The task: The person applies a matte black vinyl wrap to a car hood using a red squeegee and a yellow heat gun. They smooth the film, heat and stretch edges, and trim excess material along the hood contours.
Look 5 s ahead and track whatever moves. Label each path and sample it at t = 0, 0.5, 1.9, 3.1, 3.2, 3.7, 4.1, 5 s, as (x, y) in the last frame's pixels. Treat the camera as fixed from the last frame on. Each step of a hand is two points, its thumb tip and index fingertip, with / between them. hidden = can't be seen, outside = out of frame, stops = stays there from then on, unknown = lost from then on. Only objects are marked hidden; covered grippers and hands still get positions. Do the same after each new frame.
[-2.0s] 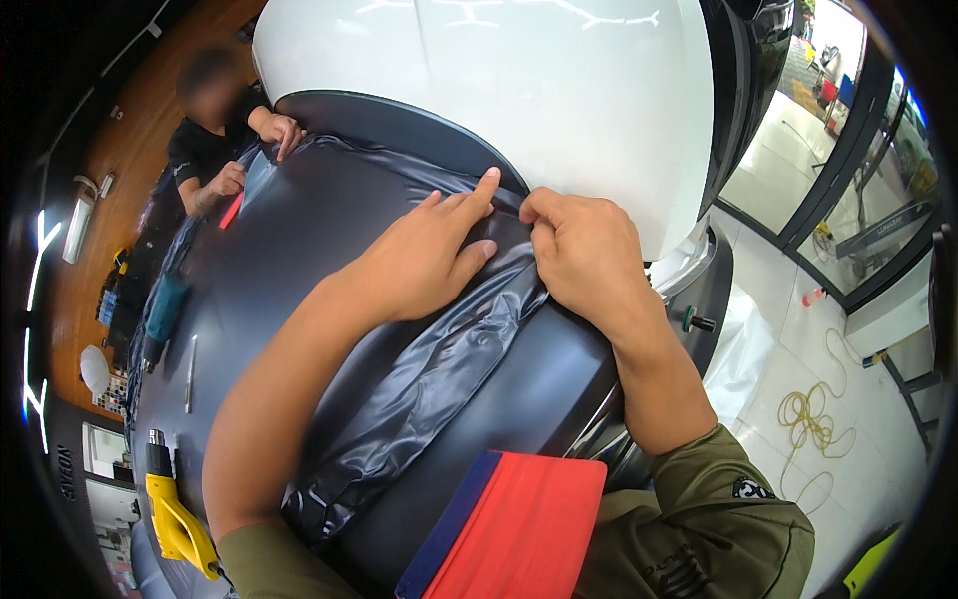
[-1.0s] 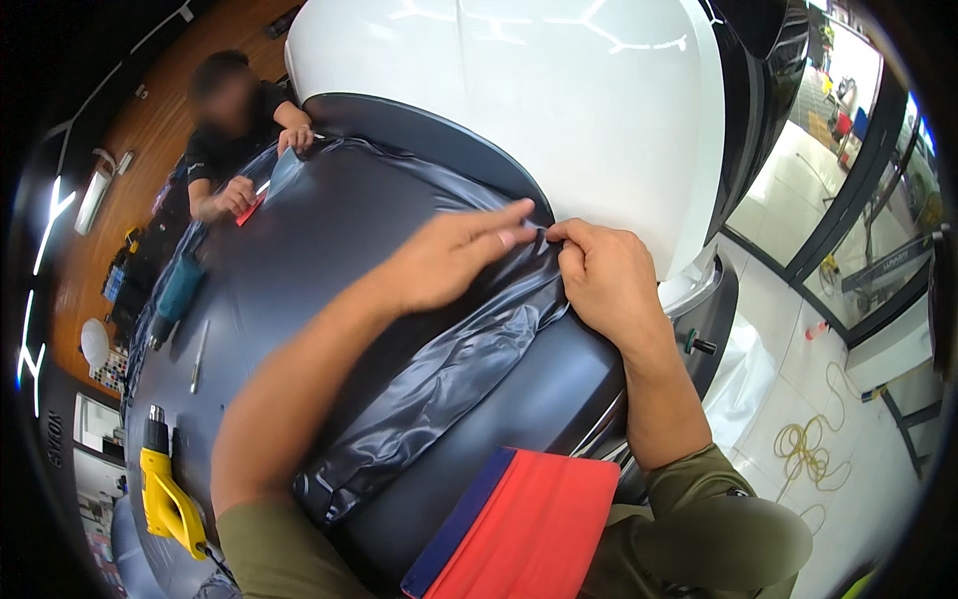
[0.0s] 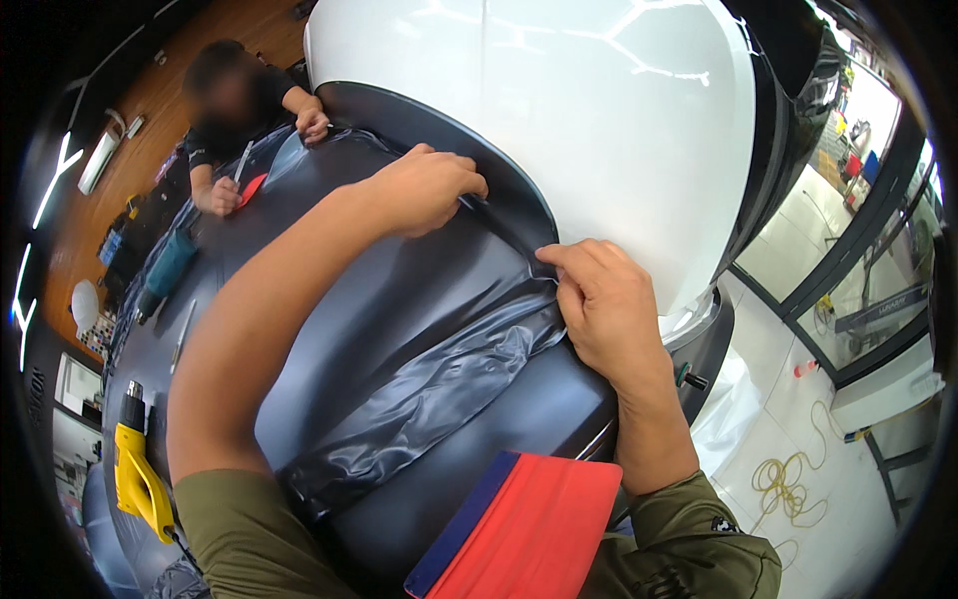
red squeegee with blue felt edge: (519, 530) (519, 530) (480, 262) (518, 237) (476, 189) (424, 243) (438, 271) (467, 284)
matte black vinyl wrap sheet: (329, 285) (333, 293) (310, 305) (272, 342) (265, 338) (257, 325) (250, 329) (286, 317)
left hand: (454, 203)/(471, 197) (459, 191)/(469, 183) (471, 174)/(470, 174) (336, 495)/(302, 437) (351, 496)/(291, 435) (290, 454)/(279, 454) (277, 424)/(259, 431) (414, 445)/(407, 429)
right hand: (570, 271)/(550, 254) (575, 282)/(558, 264) (472, 281)/(467, 269) (524, 251)/(509, 234) (482, 212)/(473, 189) (425, 273)/(421, 252) (422, 307)/(428, 282) (444, 289)/(441, 275)

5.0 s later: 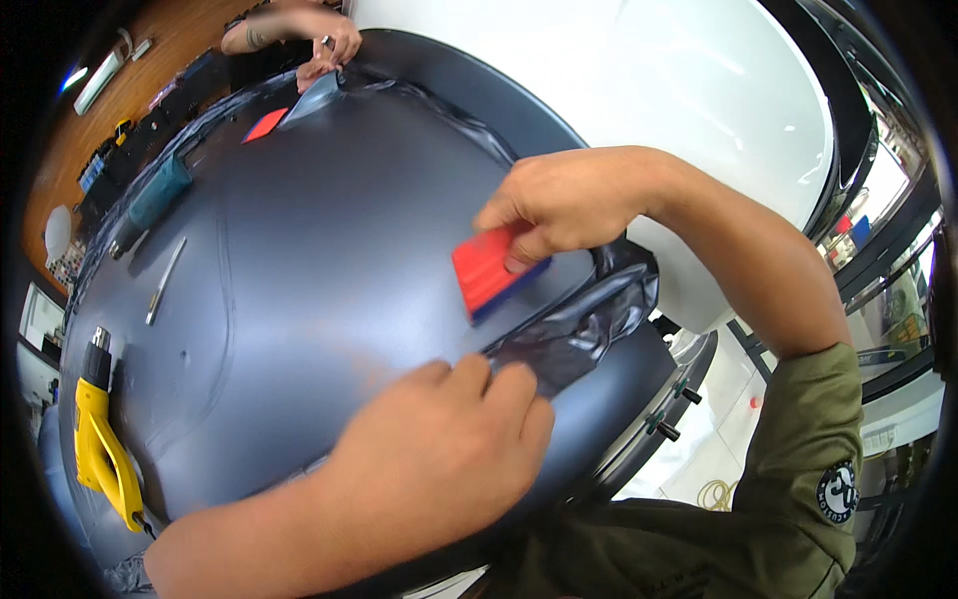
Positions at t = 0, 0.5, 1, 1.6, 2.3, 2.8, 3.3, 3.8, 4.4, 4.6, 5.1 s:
red squeegee with blue felt edge: (498, 270) (510, 296) (530, 199) (489, 205) (472, 235) (473, 256) (457, 303) (436, 247) (439, 275) (408, 289) (411, 295)
matte black vinyl wrap sheet: (314, 277) (288, 290) (289, 286) (218, 298) stops
left hand: (494, 441)/(491, 425) (332, 542)/(279, 450) (294, 540)/(259, 469) (322, 350)/(302, 293) (392, 303)/(382, 246) (346, 300)/(338, 249) (349, 309)/(332, 261) (228, 416)/(200, 366) (268, 474)/(244, 465) (250, 479)/(229, 473) (235, 471)/(226, 466)
right hand: (518, 275)/(511, 260) (524, 288)/(525, 267) (534, 209)/(543, 196) (489, 219)/(499, 208) (479, 251)/(491, 228) (478, 274)/(488, 248) (455, 319)/(465, 288) (440, 280)/(450, 258) (443, 290)/(455, 263) (427, 306)/(445, 291) (426, 307)/(454, 289)

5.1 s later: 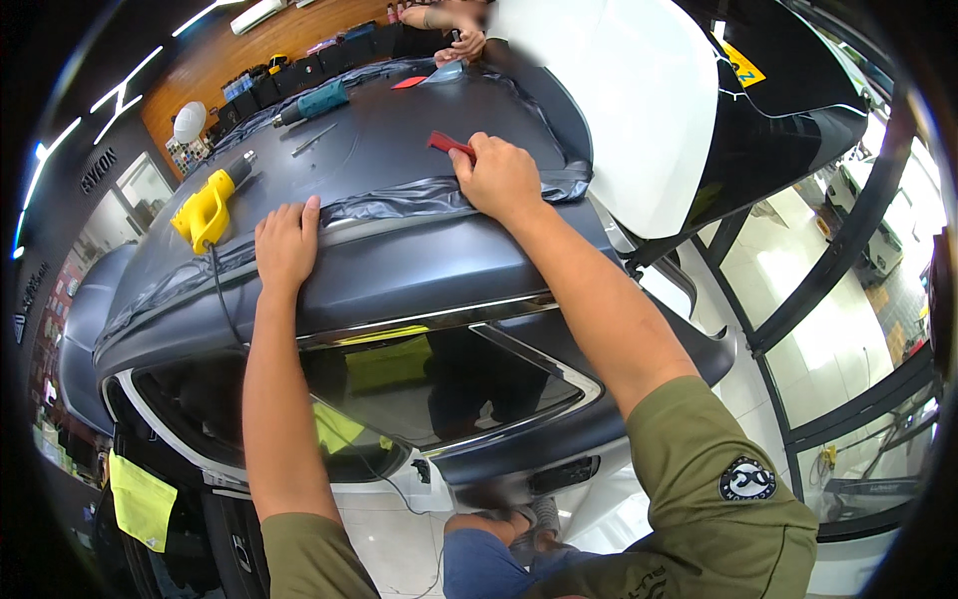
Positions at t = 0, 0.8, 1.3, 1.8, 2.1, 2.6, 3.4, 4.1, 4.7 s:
red squeegee with blue felt edge: (452, 147) (511, 168) (440, 148) (435, 136) (438, 122) stops
slim silver utility knife: (313, 141) (313, 141) (313, 141) (320, 145) (333, 136) (458, 82) (435, 92) (438, 91) (447, 87)
left hand: (316, 203)/(306, 217) (335, 229)/(326, 235) (320, 229)/(315, 236) (315, 165)/(309, 155) (328, 147)/(326, 147) (432, 99)/(431, 92) (428, 105)/(430, 97) (426, 104)/(429, 96) unknown
right hand: (457, 153)/(478, 158) (503, 164)/(524, 176) (442, 140)/(455, 139) (434, 129)/(447, 121) (436, 118)/(447, 108) (458, 89)/(458, 85) (446, 98)/(450, 94) (458, 93)/(453, 87) (467, 88)/(461, 84)

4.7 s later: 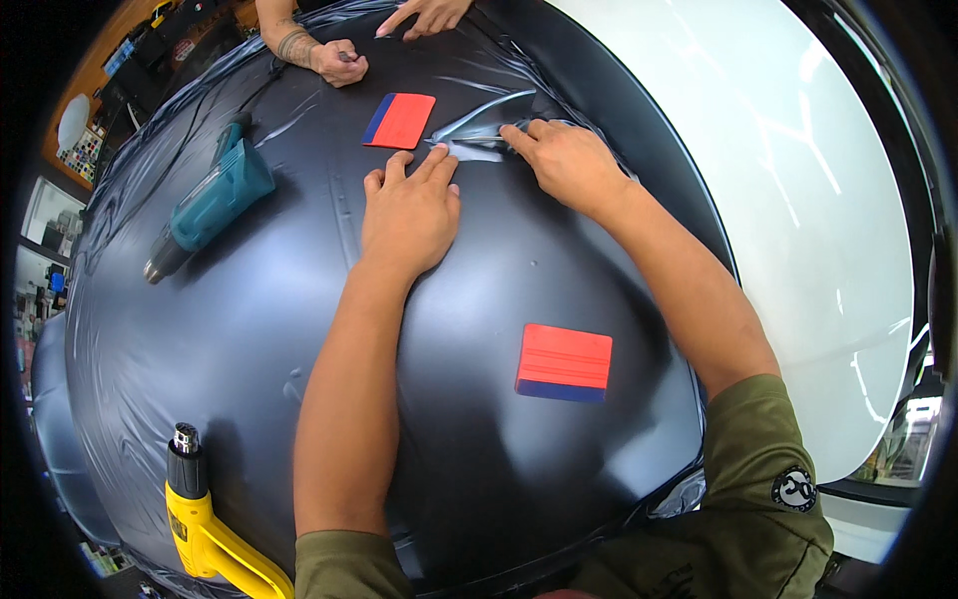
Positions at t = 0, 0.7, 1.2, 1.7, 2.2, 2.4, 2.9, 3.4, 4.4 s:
slim silver utility knife: (486, 139) (536, 129) (559, 125) (556, 121) (578, 104) (562, 135) (532, 151) (543, 138) (532, 132)
right hand: (532, 154)/(514, 132) (574, 142)/(556, 127) (595, 134)/(578, 117) (591, 129)/(581, 115) (593, 140)/(593, 140) (553, 153)/(541, 168) (521, 166)/(519, 177) (538, 148)/(524, 156) (528, 148)/(515, 138)

